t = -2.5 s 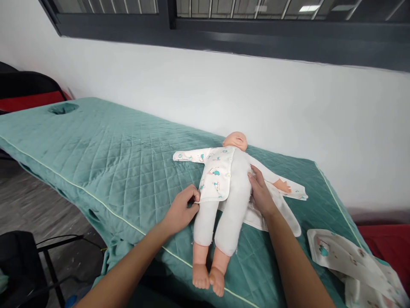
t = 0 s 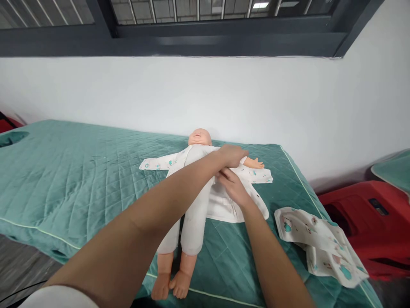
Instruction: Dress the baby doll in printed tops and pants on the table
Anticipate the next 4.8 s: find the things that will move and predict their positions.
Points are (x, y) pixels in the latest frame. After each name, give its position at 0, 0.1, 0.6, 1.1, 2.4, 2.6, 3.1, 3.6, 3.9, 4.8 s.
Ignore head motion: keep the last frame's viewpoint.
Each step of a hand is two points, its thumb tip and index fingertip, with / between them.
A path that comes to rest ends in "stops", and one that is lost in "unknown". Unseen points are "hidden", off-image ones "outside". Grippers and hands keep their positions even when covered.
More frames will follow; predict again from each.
baby doll: (196, 205) (196, 205) (197, 207) (194, 212) (193, 197) (190, 199) stops
printed baby top: (219, 198) (219, 198) (227, 193) (233, 185) (205, 170) (193, 174) (198, 175) (189, 175) (194, 174) (196, 180)
left hand: (236, 162)/(243, 160) (235, 161)/(242, 158) (235, 163)/(242, 161) (236, 172)/(238, 168) (210, 160)/(208, 159) (210, 146)/(214, 145) (195, 149)/(202, 140) (167, 179)/(172, 174) (168, 209)/(171, 198) (166, 205)/(168, 209)
right hand: (216, 173)/(211, 168) (223, 174)/(217, 170) (243, 172)/(249, 174) (266, 161)/(277, 167) (213, 183)/(208, 165) (213, 181)/(207, 162) (215, 172)/(215, 175) (218, 178)/(217, 180) (215, 190)/(217, 188) (228, 214)/(229, 206)

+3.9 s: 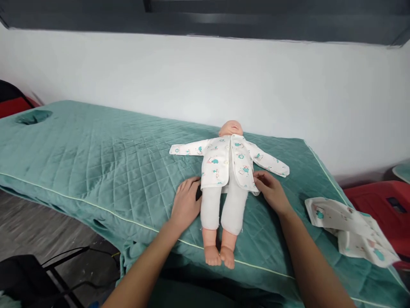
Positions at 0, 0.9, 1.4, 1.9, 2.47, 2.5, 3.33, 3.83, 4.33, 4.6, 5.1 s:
left hand: (202, 192)/(204, 183) (202, 188)/(202, 192) (202, 189)/(202, 190) (196, 191)/(197, 188) (196, 187)/(199, 185) (197, 187)/(200, 185) (178, 160)/(177, 147) (172, 153)/(174, 145) (172, 154)/(174, 145) (190, 160)/(191, 157) (215, 143)/(221, 145)
right hand: (251, 177)/(251, 176) (263, 200)/(262, 193) (232, 193)/(224, 176) (231, 187)/(224, 174) (233, 138)/(236, 142) (234, 137)/(236, 142) (285, 166)/(287, 169) (295, 163)/(295, 165) (290, 165)/(290, 163) (259, 169)/(258, 170) (248, 150)/(242, 150)

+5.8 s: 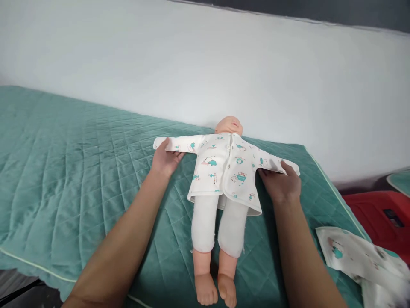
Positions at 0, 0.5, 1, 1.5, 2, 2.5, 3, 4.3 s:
printed baby top: (226, 167) (226, 161) (228, 159) (236, 155) (236, 166) (238, 170) (250, 177) hidden
printed baby pants: (365, 267) (365, 267) (365, 267) (365, 267) (365, 267) (365, 267) (365, 267) (267, 220)
left hand: (174, 136)/(179, 134) (214, 166)/(215, 153) (218, 188)/(226, 177) (200, 164)/(205, 149) (184, 170)/(193, 148) (183, 181)/(195, 171) (190, 179)/(196, 172) unknown
right hand: (281, 160)/(274, 159) (226, 190)/(227, 168) (241, 187)/(240, 189) (268, 176)/(267, 182) (237, 200)/(255, 181) (244, 205)/(240, 197) (264, 224)/(260, 222) unknown

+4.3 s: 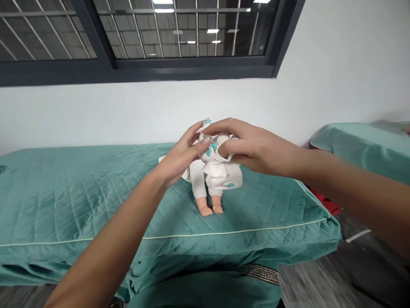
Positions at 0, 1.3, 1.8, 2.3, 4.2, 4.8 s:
printed baby pants: (218, 161) (194, 160) (196, 176) (208, 180) (202, 178) (210, 210)
left hand: (211, 136)/(213, 129) (179, 122)/(166, 121) (191, 153)/(193, 156) (199, 174)/(199, 175) (201, 146)/(213, 154) (218, 195)/(219, 192)
right hand: (223, 160)/(222, 165) (184, 130)/(190, 127) (187, 141)/(193, 141) (194, 138)/(193, 139) (204, 166)/(197, 162) (221, 204)/(216, 200)

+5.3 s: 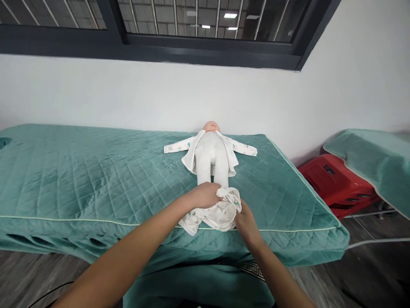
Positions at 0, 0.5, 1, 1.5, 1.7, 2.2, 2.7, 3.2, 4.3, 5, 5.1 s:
printed baby pants: (215, 211) (212, 203) (212, 187) (206, 185) (202, 186) (206, 181) (204, 181) (205, 183) (208, 185) stops
left hand: (225, 200)/(223, 197) (221, 195)/(227, 188) (219, 169)/(219, 167) (212, 168)/(209, 166) (206, 170)/(204, 169) (205, 172)/(204, 170) (200, 163)/(196, 166) (207, 177)/(207, 174) (202, 168)/(203, 171) (207, 180)/(208, 174) (206, 179)/(206, 174)
right hand: (227, 204)/(226, 197) (231, 194)/(231, 185) (233, 175)/(232, 171) (229, 173)/(231, 165) (212, 171)/(214, 167) (209, 160)/(215, 161) (208, 166)/(212, 163) (207, 163)/(210, 161) (203, 166)/(203, 166) (204, 166)/(206, 165) (203, 164)/(208, 166)

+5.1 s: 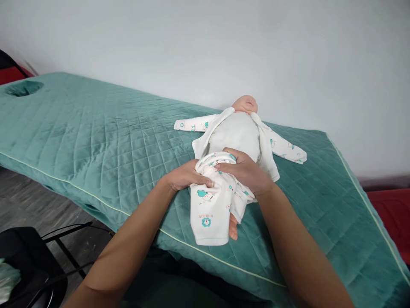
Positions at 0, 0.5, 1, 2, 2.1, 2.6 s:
printed baby pants: (217, 193) (213, 197) (219, 215) (216, 221) (215, 220) (216, 211)
left hand: (214, 185)/(217, 174) (213, 173)/(216, 171) (216, 204)/(219, 206) (204, 218)/(197, 225) (205, 215)/(197, 223) (197, 192)/(195, 193)
right hand: (214, 163)/(222, 165) (211, 186)/(207, 179) (213, 197)/(220, 192) (214, 205)/(226, 195) (214, 204)/(225, 194) (215, 197)/(218, 191)

